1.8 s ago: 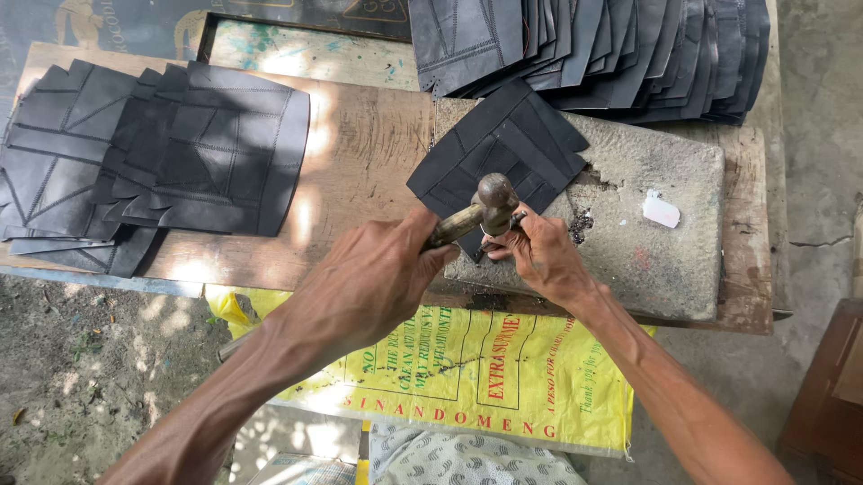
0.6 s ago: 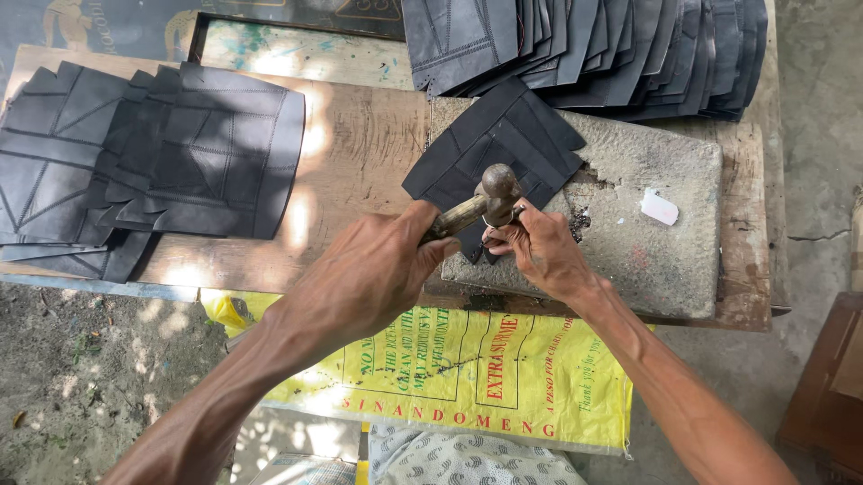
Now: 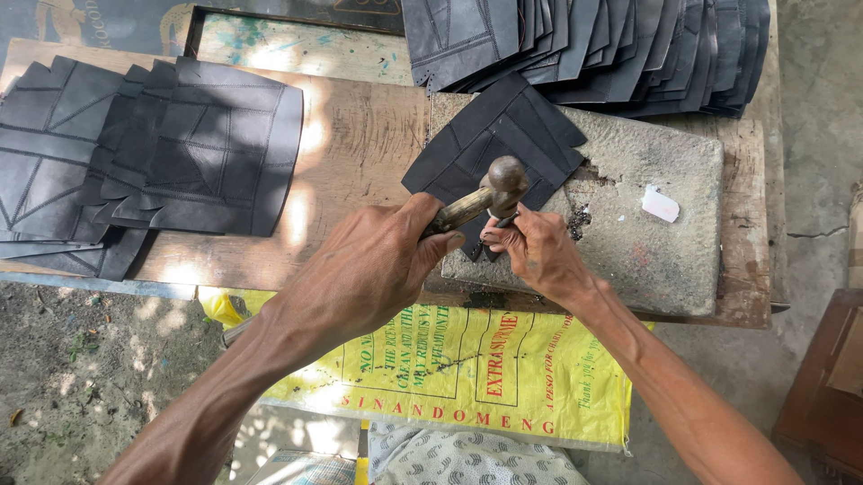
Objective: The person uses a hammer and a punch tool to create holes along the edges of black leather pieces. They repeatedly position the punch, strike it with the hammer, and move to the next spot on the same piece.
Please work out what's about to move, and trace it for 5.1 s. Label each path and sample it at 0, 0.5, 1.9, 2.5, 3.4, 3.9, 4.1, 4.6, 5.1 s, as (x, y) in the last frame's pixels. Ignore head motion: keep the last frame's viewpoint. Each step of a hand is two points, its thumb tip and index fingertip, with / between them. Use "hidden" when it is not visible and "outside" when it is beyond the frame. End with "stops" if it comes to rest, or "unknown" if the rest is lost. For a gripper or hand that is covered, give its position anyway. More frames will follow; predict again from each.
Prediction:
ball-peen hammer with wooden handle: (438, 221) (456, 231) (461, 226) (434, 220) (440, 228) (490, 232) (454, 253) (451, 246) (499, 215)
thin metal hole punch: (496, 232) (497, 237) (500, 231) (516, 238) (516, 239) (513, 248) (512, 252) (512, 245) (530, 252)
left hand: (451, 242)/(421, 253) (468, 250)/(438, 257) (472, 247)/(442, 248) (453, 242)/(425, 247) (456, 253)/(427, 254) (518, 247)/(490, 232) (469, 270)/(437, 272) (468, 267)/(434, 266) (521, 240)/(496, 222)
right hand: (490, 231)/(490, 230) (493, 236)/(494, 232) (492, 234)/(493, 236) (509, 242)/(504, 247) (508, 245)/(502, 246) (511, 255)/(512, 260) (508, 246)/(509, 249) (511, 239)/(503, 239) (511, 247)/(513, 252)

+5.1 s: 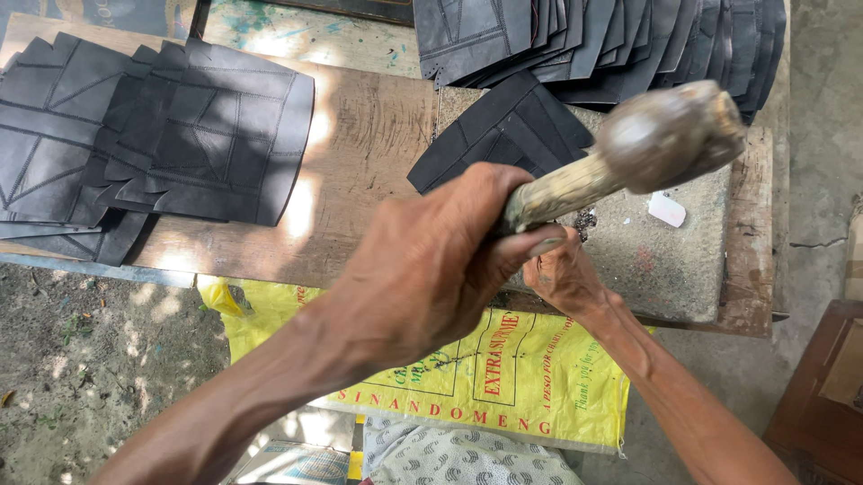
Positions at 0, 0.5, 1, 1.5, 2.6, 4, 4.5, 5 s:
ball-peen hammer with wooden handle: (523, 209) (469, 233) (467, 229) (490, 235) (523, 197) (338, 211) stops
thin metal hole punch: (537, 249) (522, 238) (520, 237) (528, 241) hidden (471, 454) (618, 243) (552, 219)
black patchwork leather piece: (502, 148) (502, 148) (502, 148) (502, 148) (502, 148) (502, 148) (419, 177) (460, 128)
left hand: (547, 235)/(518, 216) (482, 253)/(448, 257) (481, 252)/(445, 250) (493, 251)/(463, 254) (547, 237)/(503, 218) (438, 231)/(432, 211) (354, 148)/(373, 118) (404, 99)/(428, 70)
right hand: (518, 243)/(520, 248) (519, 230)/(511, 230) (517, 233)/(508, 231) (513, 235)/(513, 240) (520, 241)/(525, 251) (474, 452)/(466, 427) (623, 249)/(609, 242) (548, 221)/(541, 220)

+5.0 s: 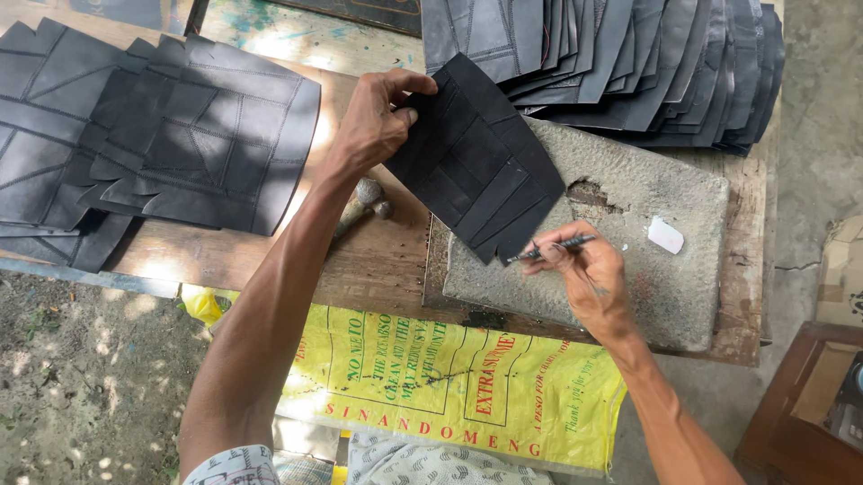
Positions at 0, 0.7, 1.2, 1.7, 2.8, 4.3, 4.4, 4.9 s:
ball-peen hammer with wooden handle: (343, 226) (343, 226) (343, 226) (319, 245) (532, 308) (537, 268) (580, 280) (486, 255)
thin metal hole punch: (553, 247) (538, 238) (512, 248) (505, 252) hidden hidden hidden (502, 253)
black patchwork leather piece: (472, 159) (473, 174) (486, 186) stops
left hand: (406, 116)/(432, 88) (395, 131)/(423, 104) (368, 157)/(364, 135) (339, 250)/(311, 233) (513, 312)/(500, 251) (518, 287)/(494, 260) (575, 290)/(542, 251) (472, 264)/(440, 273)
right hand: (549, 249)/(541, 247) (529, 241)/(523, 241) (503, 251)/(501, 255) (500, 253)/(493, 255) (500, 256)/(494, 250) (511, 254)/(500, 245) (506, 256)/(496, 252) (508, 238)/(497, 238)

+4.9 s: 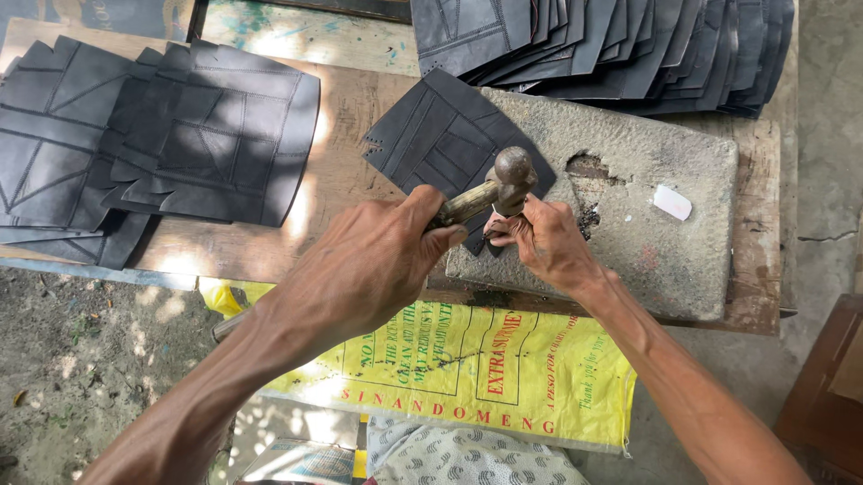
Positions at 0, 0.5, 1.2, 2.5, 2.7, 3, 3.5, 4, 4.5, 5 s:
ball-peen hammer with wooden handle: (442, 216) (444, 220) (447, 220) (421, 228) (404, 230) (438, 180) (466, 203) (516, 200) (465, 227) (468, 227)
thin metal hole punch: (499, 230) (501, 230) (505, 224) (523, 215) (522, 225) (520, 228) stops
left hand: (455, 237)/(426, 248) (461, 243)/(428, 250) (460, 243)/(429, 251) (427, 247)/(401, 256) (420, 240)/(401, 241) (465, 205)/(436, 203) (490, 231)/(448, 231) (551, 232)/(528, 190) (480, 249)/(448, 252) (482, 251)/(450, 249)
right hand: (504, 215)/(494, 215) (495, 221)/(489, 223) (513, 206)/(500, 213) (513, 211)/(509, 218) (513, 230)/(513, 233) (516, 230)/(509, 235) (511, 234)/(506, 236) (521, 251)/(515, 244) (520, 226)/(510, 225) (513, 233)/(506, 226)

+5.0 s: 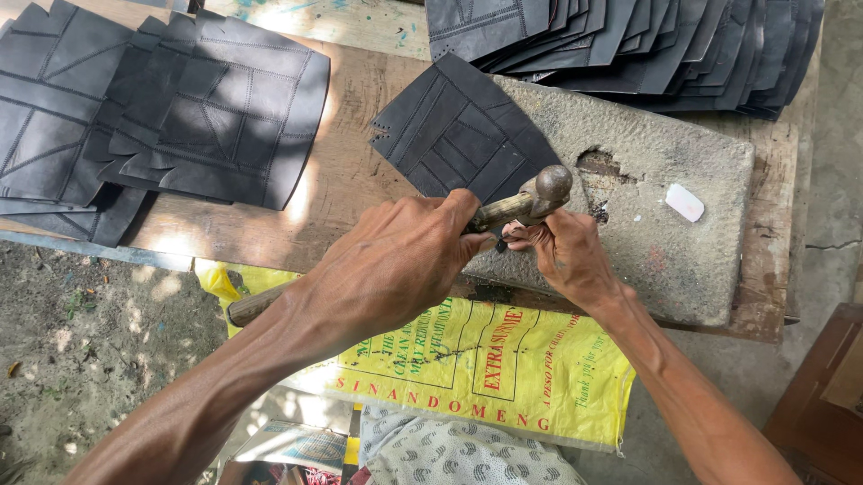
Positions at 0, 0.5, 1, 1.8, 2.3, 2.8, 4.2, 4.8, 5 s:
ball-peen hammer with wooden handle: (475, 220) (495, 226) (478, 218) (531, 203) (469, 227) (475, 227) (316, 278) stops
thin metal hole punch: (525, 229) (529, 236) (525, 227) (529, 232) (531, 235) (533, 237) (567, 285) (580, 252) (584, 255)
black patchwork leather piece: (465, 143) (465, 143) (465, 143) (465, 143) (465, 143) (465, 143) (479, 165) outside outside
left hand: (488, 246)/(455, 242) (512, 240)/(478, 245) (490, 243)/(455, 239) (557, 232)/(518, 216) (486, 253)/(443, 256) (490, 250)/(450, 249) (450, 225)/(436, 197) outside (251, 86)/(210, 34)
right hand: (518, 228)/(511, 221) (523, 232)/(514, 227) (520, 221)/(511, 221) (528, 233)/(522, 231) (534, 221)/(522, 222) (532, 226)/(521, 231) (565, 278)/(545, 286) (587, 245)/(572, 251) (592, 242)/(581, 245)

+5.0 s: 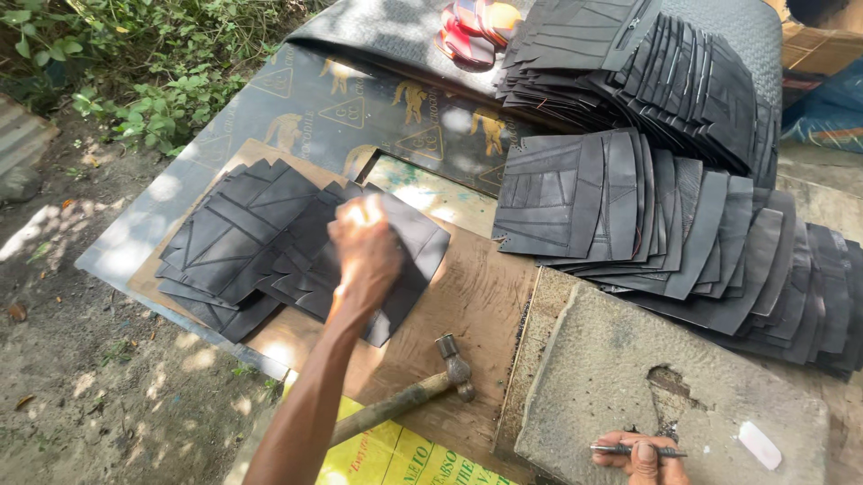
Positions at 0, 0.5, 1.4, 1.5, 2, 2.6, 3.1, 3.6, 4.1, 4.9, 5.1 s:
ball-peen hammer with wooden handle: (388, 407) (388, 407) (388, 407) (388, 407) (388, 407) (388, 407) (388, 407) (388, 407) (388, 412) (508, 397) (535, 411)
thin metal hole punch: (636, 450) (643, 450) (760, 448) (853, 455) (836, 476) (839, 481) (634, 434) (618, 425) (589, 419) (579, 422) (580, 420)
black patchwork leather piece: (371, 263) (410, 243) (617, 387) (599, 368) (593, 372) (590, 361) (596, 356) (600, 360) (606, 362) stops
left hand: (390, 243)/(377, 207) (385, 213)/(391, 203) (548, 404)/(546, 368) (549, 400)/(547, 361) (546, 412)/(541, 378) (533, 408)/(533, 362) (528, 390)/(535, 350) (532, 391)/(538, 353) (469, 401)/(465, 357) (535, 434)/(514, 421) (568, 449)/(538, 430)
right hand: (646, 439)/(633, 438) (653, 443)/(632, 443) (771, 449)/(759, 457) outside/(840, 454) (839, 468)/(828, 465) (844, 476)/(831, 465) (637, 434)/(630, 429) (615, 424)/(601, 414) (586, 417)/(574, 420) (570, 425)/(567, 426) (570, 423)/(567, 422)

